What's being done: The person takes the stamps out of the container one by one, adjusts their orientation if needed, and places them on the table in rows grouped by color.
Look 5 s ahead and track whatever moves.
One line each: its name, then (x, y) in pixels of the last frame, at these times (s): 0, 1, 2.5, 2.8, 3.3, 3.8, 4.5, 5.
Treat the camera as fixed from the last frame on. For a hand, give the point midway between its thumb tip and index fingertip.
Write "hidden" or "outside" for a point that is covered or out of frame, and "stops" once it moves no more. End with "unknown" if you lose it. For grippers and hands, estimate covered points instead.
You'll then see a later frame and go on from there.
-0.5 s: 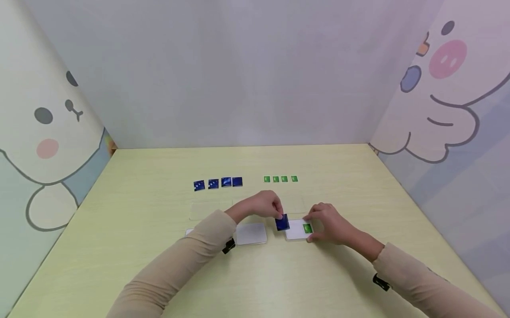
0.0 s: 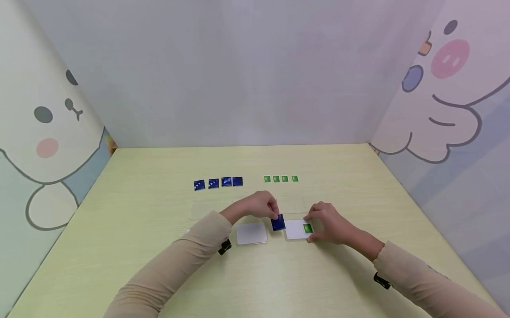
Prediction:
dark blue square stamp: (278, 223) (276, 223) (267, 217) (263, 215) (256, 216) (248, 212) (240, 210) (234, 209)
left hand: (277, 220) (275, 220) (265, 214) (261, 213) (254, 213) (245, 210) (236, 206) (231, 206)

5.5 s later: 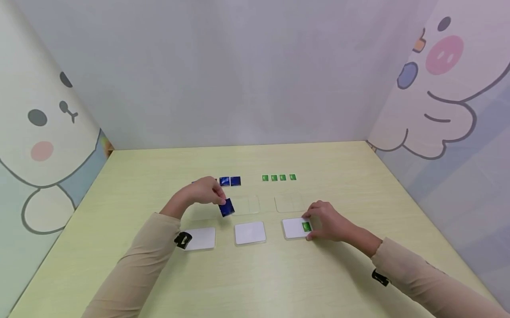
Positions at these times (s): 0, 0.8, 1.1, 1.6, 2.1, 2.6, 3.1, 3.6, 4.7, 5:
dark blue square stamp: (226, 208) (213, 204) (207, 202) (199, 199) (191, 198) (187, 197) (186, 197) (184, 196) (181, 192) (181, 191)
left hand: (222, 205) (209, 201) (202, 200) (193, 198) (184, 196) (181, 195) (180, 195) (178, 194) (175, 190) (175, 188)

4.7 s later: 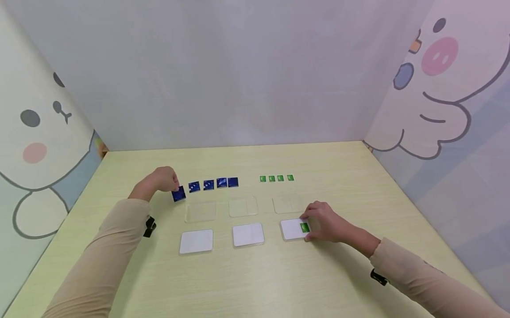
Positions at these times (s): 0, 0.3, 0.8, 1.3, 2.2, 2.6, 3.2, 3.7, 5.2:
left hand: (173, 191) (172, 190) (172, 189) (173, 187) (176, 184) (175, 184) (189, 180) (209, 178) (264, 198)

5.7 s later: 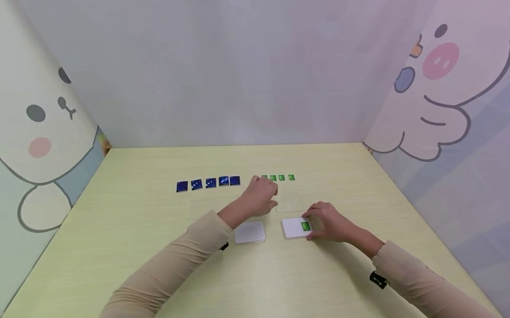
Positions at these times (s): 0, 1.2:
left hand: (277, 202) (294, 219)

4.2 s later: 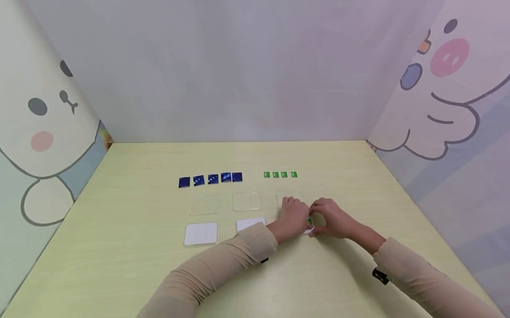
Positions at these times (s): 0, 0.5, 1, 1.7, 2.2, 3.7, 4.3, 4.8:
small green stamp: (310, 223) (309, 222) (307, 222) hidden hidden (295, 221) (290, 218) (280, 211)
left hand: (311, 226) (310, 225) (307, 224) (304, 222) (303, 222) (295, 220) (290, 217) (280, 210)

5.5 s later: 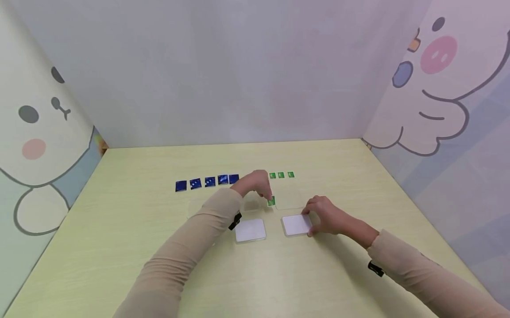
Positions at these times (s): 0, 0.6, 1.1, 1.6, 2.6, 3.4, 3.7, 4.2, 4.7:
small green stamp: (271, 201) (267, 200) (263, 197) (260, 193) (259, 186) (252, 182) (252, 180) stops
left hand: (271, 200) (267, 199) (262, 196) (259, 191) (258, 185) (251, 181) (250, 179) (249, 173) (249, 172)

